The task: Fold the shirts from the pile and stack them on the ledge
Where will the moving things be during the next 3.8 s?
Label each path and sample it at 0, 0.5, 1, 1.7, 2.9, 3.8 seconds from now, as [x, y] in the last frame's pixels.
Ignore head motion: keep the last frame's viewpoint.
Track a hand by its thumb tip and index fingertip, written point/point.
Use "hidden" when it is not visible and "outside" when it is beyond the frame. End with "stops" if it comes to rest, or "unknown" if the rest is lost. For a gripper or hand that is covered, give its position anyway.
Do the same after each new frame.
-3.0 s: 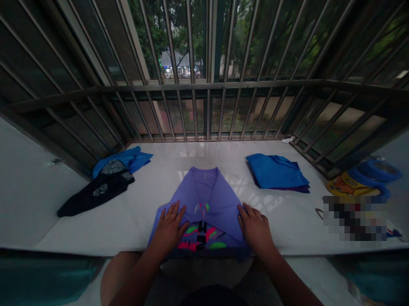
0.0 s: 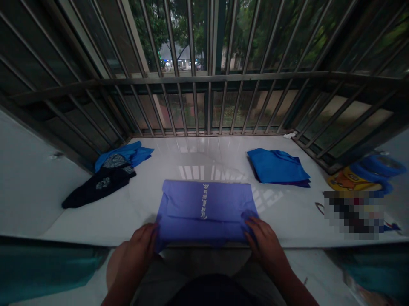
lavender T-shirt: [204, 211] [206, 216] [208, 230] [209, 206] [218, 203] [201, 207]
left hand: [154, 236]/[160, 228] [160, 249]/[160, 248] unknown

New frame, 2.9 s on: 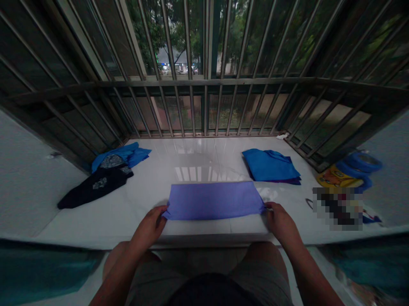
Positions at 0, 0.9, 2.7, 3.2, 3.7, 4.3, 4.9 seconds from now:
lavender T-shirt: [214, 201] [198, 205] hidden hidden [267, 159] stops
dark navy T-shirt with patterned sleeves: [98, 184] [98, 184] [98, 184] [98, 184] [98, 184] [103, 183] [203, 206]
left hand: [166, 217]/[170, 210] [168, 212]/[172, 214] [171, 221]/[174, 213] [171, 221]/[174, 213] [171, 220]/[174, 213] [132, 187]/[124, 186] [200, 247]/[204, 234]
right hand: [266, 210]/[262, 206] [172, 231]/[173, 214] unknown

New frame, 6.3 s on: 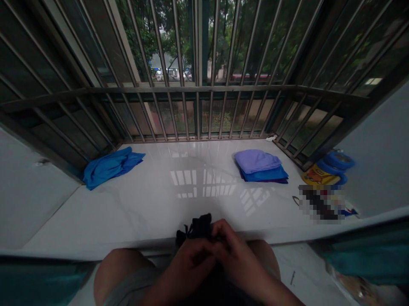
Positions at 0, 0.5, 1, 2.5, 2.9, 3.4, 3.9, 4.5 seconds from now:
dark navy T-shirt with patterned sleeves: [201, 231] [198, 244] [210, 260] [194, 264] [194, 218] stops
left hand: [214, 259]/[219, 263] [199, 260]/[201, 251] unknown
right hand: [211, 240]/[214, 239] [202, 260]/[210, 251] [242, 241]/[240, 238] [256, 266]/[246, 245] [220, 172]/[218, 164] [217, 195]/[217, 185] [225, 185]/[228, 180] [208, 200]/[207, 194]

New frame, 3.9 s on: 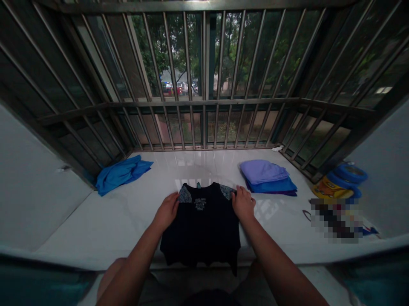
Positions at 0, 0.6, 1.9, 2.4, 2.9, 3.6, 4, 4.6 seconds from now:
dark navy T-shirt with patterned sleeves: [201, 225] [200, 226] [202, 220] [202, 222] [205, 233] [201, 204] [208, 187] [218, 210]
left hand: [180, 203]/[183, 195] [181, 204]/[185, 201] [171, 237]/[170, 229] [162, 250]/[160, 256] [168, 243]/[170, 239] [183, 195]/[181, 187] [180, 192]/[184, 188] [192, 226]/[189, 217]
right hand: [231, 195]/[234, 189] [214, 210]/[213, 203] [234, 239]/[230, 225] unknown

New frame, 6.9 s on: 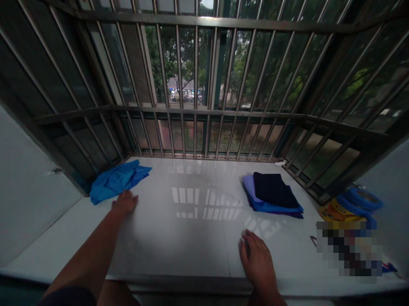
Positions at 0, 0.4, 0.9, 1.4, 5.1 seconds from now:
bright blue T-shirt with chest logos: [115, 182] [158, 217] [204, 261] [199, 272] [205, 300]
left hand: [138, 191]/[131, 191] [176, 255]/[185, 245] [186, 282]/[180, 257] [174, 265]/[171, 275] [158, 299]/[174, 271]
right hand: [243, 242]/[241, 237] [240, 243]/[241, 235] [216, 279]/[205, 258] [241, 237]/[233, 234] outside

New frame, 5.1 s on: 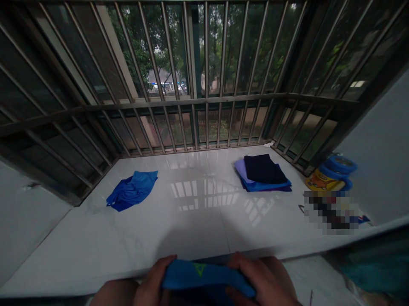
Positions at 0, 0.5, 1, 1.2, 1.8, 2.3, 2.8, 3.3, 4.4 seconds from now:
bright blue T-shirt with chest logos: [204, 279] [190, 282] [202, 246] [206, 240] [205, 234] [202, 239] [198, 239] [198, 242] [199, 243]
left hand: [163, 287]/[176, 260] outside [137, 230]/[139, 230] [172, 204]/[178, 196] [150, 245]/[140, 238] [149, 232]/[139, 224] [139, 237]/[131, 235] [125, 241]/[119, 253] [147, 231]/[145, 216]

